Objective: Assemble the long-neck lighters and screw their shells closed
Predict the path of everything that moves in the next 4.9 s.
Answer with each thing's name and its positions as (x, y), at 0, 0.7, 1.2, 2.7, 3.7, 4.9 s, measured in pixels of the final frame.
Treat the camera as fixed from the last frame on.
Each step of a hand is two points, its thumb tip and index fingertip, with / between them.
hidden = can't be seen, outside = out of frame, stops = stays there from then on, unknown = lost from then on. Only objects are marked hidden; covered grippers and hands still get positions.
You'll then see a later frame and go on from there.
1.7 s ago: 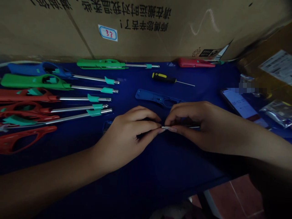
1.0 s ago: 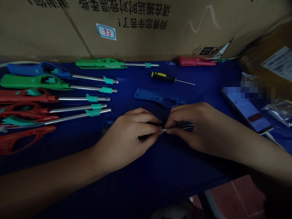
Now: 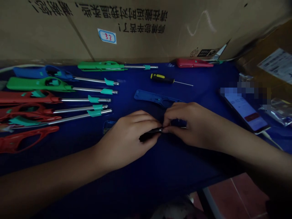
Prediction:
blue long-neck lighter body: (160, 130) (147, 130) (139, 132) (141, 132) (129, 134) (143, 132)
left hand: (159, 131)/(165, 130) (134, 128)/(141, 122) (112, 145)/(126, 138) (109, 137)/(116, 134) (111, 138)/(115, 136) (112, 138)/(118, 122)
right hand: (167, 127)/(165, 130) (161, 126)/(154, 128) (150, 130)/(150, 130) (156, 130)/(154, 136) (151, 152)/(132, 133) (161, 109)/(162, 98)

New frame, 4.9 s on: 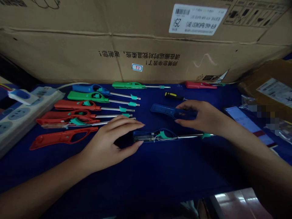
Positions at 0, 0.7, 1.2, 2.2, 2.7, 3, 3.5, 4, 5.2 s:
blue lighter shell half: (172, 112) (158, 129) (158, 134) (158, 134) stops
left hand: (139, 139)/(145, 126) (139, 135)/(147, 124) (140, 141)/(144, 130) (140, 141)/(145, 130) (140, 141)/(145, 132) (140, 142)/(143, 134) (139, 142)/(144, 134) (141, 144)/(146, 136) (138, 142)/(141, 133)
right hand: (175, 120)/(175, 112) (167, 132)/(159, 123) (173, 139)/(171, 132) (177, 137)/(176, 136) (178, 137)/(178, 138) (176, 137)/(176, 137) (176, 138)/(176, 140) (179, 140)/(179, 140) (176, 138)/(179, 138)

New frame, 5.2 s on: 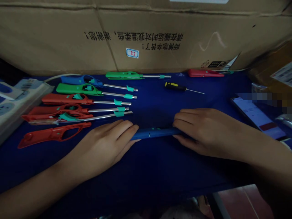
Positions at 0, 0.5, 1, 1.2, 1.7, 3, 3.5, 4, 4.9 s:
blue long-neck lighter body: (160, 134) (157, 132) (156, 132) (154, 132) (159, 131) (150, 124) (148, 126) (153, 130) (168, 132)
blue lighter shell half: (156, 131) (153, 130) (153, 129) (152, 130) (155, 128) (145, 122) (145, 123) hidden hidden
black and yellow screwdriver: (182, 88) (182, 88) (182, 88) (182, 88) (182, 88) (182, 88) (182, 88) (182, 88) (181, 101)
left hand: (134, 138)/(138, 128) (133, 139)/(134, 134) (138, 139)/(145, 131) (142, 137)/(149, 131) (141, 135)/(146, 128) (142, 133)/(143, 113) (143, 130)/(141, 127) (144, 140)/(149, 126) (144, 138)/(151, 127)
right hand: (177, 133)/(180, 133) (173, 131)/(173, 129) (166, 130)/(161, 127) (160, 135)/(156, 129) (165, 134)/(162, 134) (153, 130)/(150, 118) (155, 127)/(154, 126) (158, 128)/(159, 131) (186, 104)/(173, 95)

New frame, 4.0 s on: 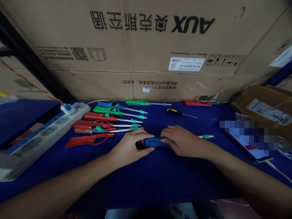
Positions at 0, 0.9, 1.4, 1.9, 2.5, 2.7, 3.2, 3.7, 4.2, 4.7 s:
blue long-neck lighter body: (159, 142) (171, 144) stops
black and yellow screwdriver: (180, 113) (180, 122) (195, 104) (188, 108) (189, 105) (181, 115) (175, 123) (173, 123) (173, 124) (173, 125)
small silver screw: hidden (171, 111) (171, 111) (171, 111) (164, 104) (151, 119) (147, 130) (150, 136) stops
left hand: (152, 149)/(156, 137) (153, 147)/(158, 139) (152, 147)/(156, 139) (153, 148)/(156, 139) (153, 145)/(153, 128) (147, 132)/(146, 119) (147, 132)/(148, 133) (150, 138)/(152, 140) (150, 140)/(152, 141) (150, 140)/(152, 141)
right hand: (163, 140)/(164, 144) (184, 125)/(174, 118) (188, 101)/(190, 101) (181, 106)/(182, 106) (195, 98)/(196, 100) (188, 107)/(188, 107) (180, 119)/(178, 111) (177, 117)/(178, 116) (175, 119)/(177, 119) (175, 121)/(178, 120)

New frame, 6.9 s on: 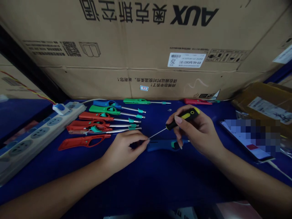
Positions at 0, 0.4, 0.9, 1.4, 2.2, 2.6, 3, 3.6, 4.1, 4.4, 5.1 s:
blue long-neck lighter body: (169, 145) (169, 145) (169, 145) (169, 145) (167, 146) (167, 146) (166, 146) (166, 146) (166, 146) (167, 146) (190, 143)
black and yellow screwdriver: (172, 125) (174, 124) (174, 125) (172, 126) (164, 129) (165, 129) (166, 128) (163, 131) (164, 130) (169, 126) (170, 127)
small silver screw: (149, 139) (149, 139) (149, 139) (148, 139) (147, 145) (147, 146) (147, 147) (147, 146) (147, 146) (146, 143) (141, 131)
left hand: (148, 141)/(150, 143) (148, 140)/(151, 142) (148, 140)/(151, 142) (148, 141)/(151, 143) (153, 151)/(154, 141) (153, 151)/(155, 141) (153, 149)/(154, 140) (153, 151)/(155, 140) (153, 151)/(155, 140) (150, 146)/(152, 139) (139, 125)/(144, 126)
right hand: (176, 118)/(178, 117) (177, 118)/(178, 116) (177, 119)/(179, 118) (176, 121)/(177, 119) (162, 125)/(164, 121) (162, 123)/(164, 120) (166, 121)/(168, 119) (160, 125)/(163, 123) (161, 125)/(164, 122) (170, 118)/(172, 117) (176, 124)/(179, 122)

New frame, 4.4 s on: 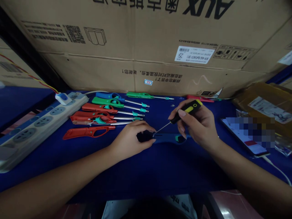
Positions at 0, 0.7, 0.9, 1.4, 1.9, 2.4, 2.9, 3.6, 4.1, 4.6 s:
blue long-neck lighter body: (172, 138) (195, 135) (195, 135) (195, 135) (195, 135) (195, 135) (195, 135) (172, 138) stops
black and yellow screwdriver: (177, 119) (178, 119) (171, 139) (160, 145) (161, 142) (163, 138) (181, 111) (177, 121) (178, 121) (177, 123)
small silver screw: (154, 134) (148, 123) (144, 116) (140, 119) (140, 118) (142, 118) (149, 109) (156, 136) stops
left hand: (154, 139)/(157, 132) (144, 118)/(148, 119) (138, 115)/(143, 115) (137, 116)/(141, 114) (136, 115)/(140, 113) (137, 115)/(141, 113) (142, 120)/(146, 117) (157, 143)/(159, 134) stops
right hand: (179, 111)/(180, 110) (185, 117)/(188, 115) (166, 145)/(163, 141) (161, 149)/(156, 148) (160, 147)/(155, 145) (161, 143)/(155, 139) (183, 116)/(186, 108) (179, 116)/(179, 114) (180, 117)/(180, 114) (179, 120)/(179, 117)

